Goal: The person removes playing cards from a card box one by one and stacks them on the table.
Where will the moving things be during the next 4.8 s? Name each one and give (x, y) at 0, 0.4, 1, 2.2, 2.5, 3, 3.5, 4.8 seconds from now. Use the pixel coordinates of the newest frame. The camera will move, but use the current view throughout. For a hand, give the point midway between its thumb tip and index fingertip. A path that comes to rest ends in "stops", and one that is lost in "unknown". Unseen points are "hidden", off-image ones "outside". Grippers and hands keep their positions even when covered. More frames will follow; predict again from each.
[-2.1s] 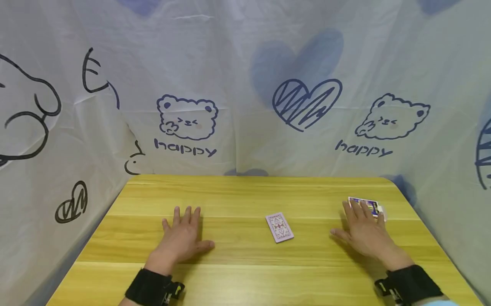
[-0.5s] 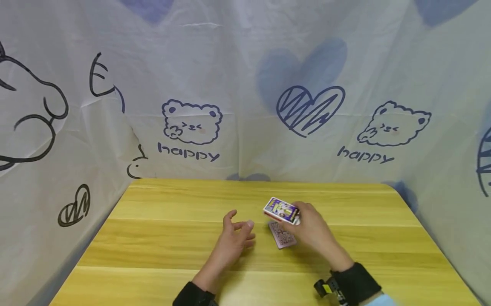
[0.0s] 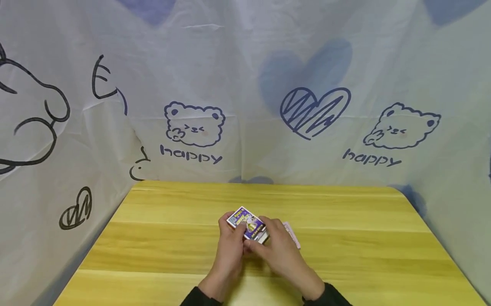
purple card box: (247, 224) (239, 223) (238, 226) (241, 227) (241, 229) (241, 232) (232, 233) (233, 234)
red-backed playing card: hidden hidden hidden (250, 245) (250, 248) (253, 255) (293, 220) (288, 235)
left hand: (238, 214) (231, 211) (226, 204) (231, 207) (232, 208) (233, 210) (225, 214) (226, 211)
right hand: (250, 225) (250, 228) (250, 229) (253, 235) (254, 238) (258, 245) (296, 221) (294, 232)

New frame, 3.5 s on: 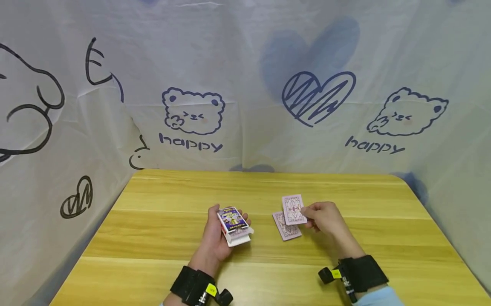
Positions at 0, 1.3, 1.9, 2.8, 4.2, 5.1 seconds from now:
purple card box: (233, 222) (235, 223) (236, 223) (243, 222) stops
red-backed playing card: (294, 209) (289, 223) stops
red-backed playing card: hidden hidden hidden hidden (253, 238) (254, 248)
right hand: (297, 210) (294, 220) (293, 223) (258, 230) (259, 229) (257, 237)

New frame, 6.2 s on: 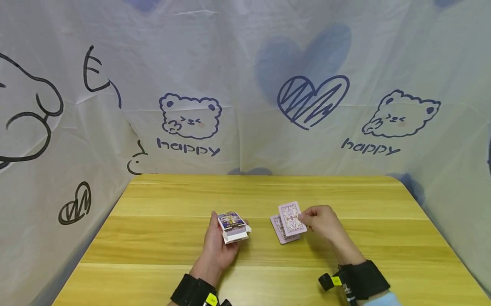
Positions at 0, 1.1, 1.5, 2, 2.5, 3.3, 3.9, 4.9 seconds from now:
purple card box: (232, 224) (236, 225) (238, 225) (240, 225) (244, 225) (248, 224) (242, 222) (242, 223)
red-backed playing card: (292, 218) (285, 227) (286, 226) (283, 225) stops
left hand: (221, 210) (225, 209) (226, 209) (227, 209) (230, 208) (233, 207) (228, 206) (227, 205)
right hand: (296, 214) (290, 225) (291, 225) (289, 216) (256, 236) (259, 232) (260, 234) (258, 237)

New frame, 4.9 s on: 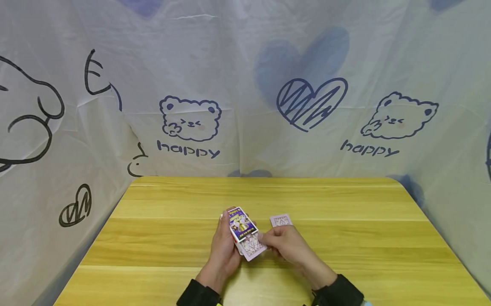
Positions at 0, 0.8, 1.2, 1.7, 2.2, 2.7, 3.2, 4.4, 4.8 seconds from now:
purple card box: (242, 224) (232, 222) (232, 223) (233, 224) (233, 223) (233, 223) (240, 223) (248, 223) (247, 224)
red-backed playing card: (252, 245) (264, 242) (287, 222) (283, 227) (284, 228) (284, 228) (282, 224) stops
left hand: (227, 207) (216, 206) (216, 206) (217, 206) (217, 206) (216, 206) (224, 207) (232, 207) (232, 207)
right hand: (258, 238) (272, 234) (293, 219) (289, 226) (290, 228) (291, 227) (280, 217) (260, 230) (260, 231)

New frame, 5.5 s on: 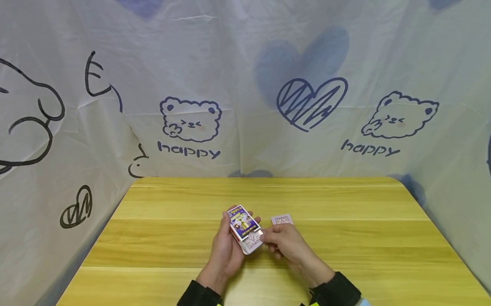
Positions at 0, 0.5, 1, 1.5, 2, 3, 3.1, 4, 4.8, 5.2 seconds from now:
purple card box: (243, 223) (241, 223) (238, 222) (224, 221) (227, 222) (230, 223) (230, 223) (231, 223) (247, 224) (249, 224)
red-backed playing card: (252, 241) (251, 244) (252, 250) (284, 217) (290, 222) (285, 229) (285, 229) (285, 230) (283, 223) (283, 223)
left hand: (229, 206) (228, 206) (226, 205) (215, 207) (218, 206) (219, 207) (219, 207) (219, 206) (231, 208) (233, 208)
right hand: (258, 235) (257, 238) (258, 241) (288, 214) (294, 217) (290, 225) (290, 226) (291, 223) (261, 231) (259, 231)

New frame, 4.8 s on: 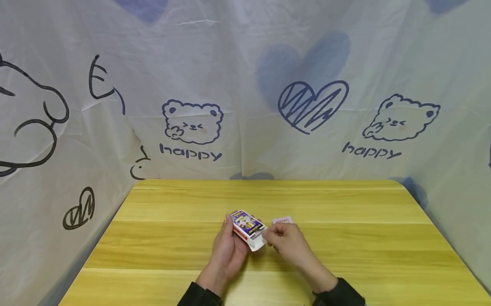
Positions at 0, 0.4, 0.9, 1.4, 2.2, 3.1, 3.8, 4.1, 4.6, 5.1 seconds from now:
purple card box: (248, 226) (250, 226) (250, 224) (247, 224) (240, 224) (219, 225) (224, 226) (227, 227) (231, 226) (247, 227)
red-backed playing card: hidden hidden (259, 239) (257, 240) (250, 251) (291, 223) (287, 231) (287, 231) (287, 231) (284, 221)
left hand: (232, 210) (234, 210) (234, 208) (232, 208) (227, 206) (211, 214) (216, 213) (219, 212) (221, 212) (233, 212)
right hand: (263, 233) (260, 233) (260, 233) (262, 231) (257, 245) (295, 223) (293, 230) (293, 231) (291, 227) (264, 235)

